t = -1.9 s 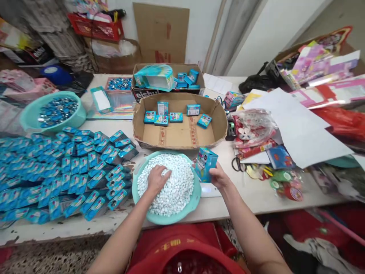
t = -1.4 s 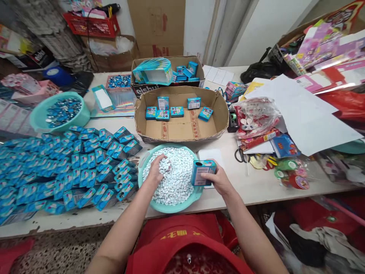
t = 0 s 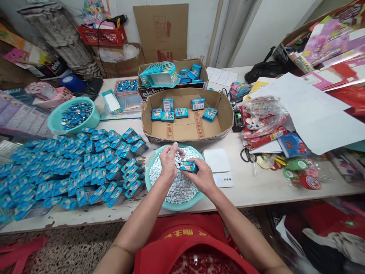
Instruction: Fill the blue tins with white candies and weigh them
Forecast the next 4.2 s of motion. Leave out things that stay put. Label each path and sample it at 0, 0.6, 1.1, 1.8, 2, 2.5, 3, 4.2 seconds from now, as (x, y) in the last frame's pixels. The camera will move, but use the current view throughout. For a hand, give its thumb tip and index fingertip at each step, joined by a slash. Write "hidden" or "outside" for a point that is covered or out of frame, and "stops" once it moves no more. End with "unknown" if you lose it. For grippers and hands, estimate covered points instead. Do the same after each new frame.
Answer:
blue candy tin: (189, 167) (189, 167) (189, 165) (193, 166) (201, 165) (191, 168) (189, 168) (195, 165)
left hand: (178, 143)/(178, 150) (178, 141)/(180, 151) (181, 140)/(183, 153) (180, 150)/(180, 153) (187, 159)/(185, 159) (176, 148)/(175, 155) (173, 143)/(174, 152) (173, 145)/(171, 151)
right hand: (184, 170)/(186, 162) (184, 170)/(187, 162) (183, 168)/(186, 162) (190, 169)/(195, 160) (196, 169)/(202, 160) (187, 172)/(192, 164) (184, 172)/(188, 164) (193, 170)/(198, 161)

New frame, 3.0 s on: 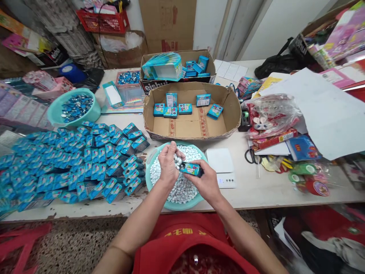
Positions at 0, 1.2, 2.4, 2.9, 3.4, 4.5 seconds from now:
blue candy tin: (191, 169) (198, 167) (225, 157) stops
blue candy tin: (215, 111) (215, 111) (221, 106) (227, 117) (218, 190) (199, 182)
left hand: (176, 143)/(176, 153) (175, 145)/(173, 150) (222, 113)/(215, 105) (223, 131)/(222, 111) (182, 159)/(180, 155) (175, 150)/(175, 153)
right hand: (186, 173)/(190, 165) (195, 172)/(201, 162) (223, 158)/(228, 154) (242, 147)/(244, 140) (219, 191)/(215, 176) (196, 181)/(201, 170)

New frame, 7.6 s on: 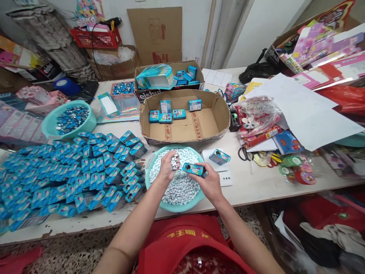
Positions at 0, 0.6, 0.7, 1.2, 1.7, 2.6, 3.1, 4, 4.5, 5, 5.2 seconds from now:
blue candy tin: (220, 158) (220, 158) (220, 158) (220, 158) (220, 158) (220, 158) (220, 158) (197, 162) (199, 161) (223, 158) (222, 158)
blue candy tin: (193, 170) (186, 169) (186, 166) (188, 167) (189, 167) (213, 170) (252, 176) stops
left hand: (177, 151)/(177, 155) (175, 143)/(174, 151) (176, 142)/(176, 150) (180, 142)/(178, 147) (182, 144)/(180, 149) (183, 160)/(181, 160) (175, 156)/(173, 157) (185, 137)/(187, 149) (183, 139)/(186, 147) (174, 146)/(173, 151) (178, 145)/(176, 151)
right hand: (190, 173)/(195, 165) (181, 172)/(185, 163) (181, 171)/(185, 162) (182, 170)/(187, 161) (184, 170)/(188, 161) (211, 170)/(216, 164) (251, 173)/(259, 175) (196, 164)/(198, 156) (198, 164)/(202, 156) (221, 158)/(226, 153) (241, 161)/(251, 157)

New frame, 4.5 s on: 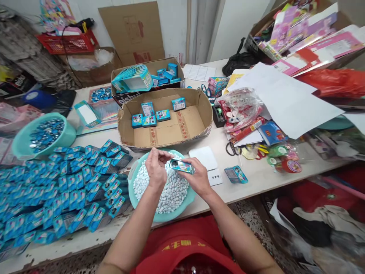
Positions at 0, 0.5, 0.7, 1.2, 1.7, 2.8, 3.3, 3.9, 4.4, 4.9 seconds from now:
blue candy tin: (181, 167) (209, 158) (208, 157) (208, 157) (208, 157) (125, 163) stops
blue candy tin: (236, 175) (236, 175) (236, 175) (237, 174) (238, 175) (214, 169) (198, 169) (208, 159) stops
left hand: (156, 147)/(162, 154) (153, 153)/(154, 158) (157, 152)/(157, 158) (165, 151)/(163, 157) (199, 149)/(197, 150) (130, 162)/(126, 158) (167, 168)/(165, 168) (150, 160)/(151, 165) (160, 159)/(160, 164) (146, 152)/(152, 159)
right hand: (179, 171)/(182, 161) (207, 158)/(211, 153) (225, 160)/(235, 154) (232, 174)/(246, 172) (234, 176)/(246, 174) (211, 171)/(218, 167) (196, 174)/(200, 167) (206, 161)/(211, 157) (229, 167)/(232, 165) (229, 166)/(232, 165)

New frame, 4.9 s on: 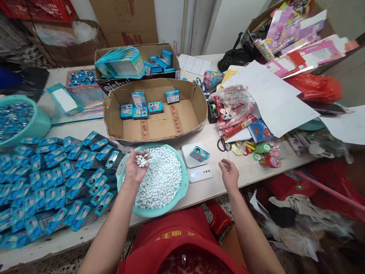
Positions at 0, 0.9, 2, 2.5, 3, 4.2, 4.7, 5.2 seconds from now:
blue candy tin: (200, 155) (169, 164) (200, 152) (199, 151) (199, 151) (185, 175) (169, 173) (103, 234)
blue candy tin: (140, 112) (140, 112) (140, 113) (163, 124) (232, 180) (227, 170) stops
left hand: (137, 147)/(143, 154) (146, 141)/(153, 154) (150, 115)/(140, 111) (163, 122)/(161, 122) (169, 153)/(167, 153) (155, 163)/(167, 165) (153, 179)/(152, 164) (104, 240)/(105, 229)
right hand: (220, 162)/(222, 160) (167, 169)/(168, 159) (200, 155)/(204, 148) (202, 148)/(213, 130) (229, 179)/(239, 177) (186, 180)/(184, 169) (169, 182)/(171, 171) unknown

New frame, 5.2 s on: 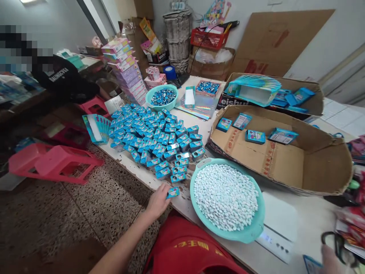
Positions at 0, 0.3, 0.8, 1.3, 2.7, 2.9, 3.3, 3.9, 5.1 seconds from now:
blue candy tin: (172, 193) (181, 182) (184, 184) stops
blue candy tin: (314, 266) (320, 267) (331, 268) (263, 206) (238, 188) (240, 186) (240, 187) (239, 189) (239, 190)
left hand: (170, 197)/(173, 191) (177, 186)/(182, 178) (228, 179)/(223, 172) (238, 179)/(231, 181) (257, 165)/(249, 173) (256, 164)/(249, 170) (256, 162)/(249, 166) (272, 174)/(262, 175) (253, 166)/(248, 172)

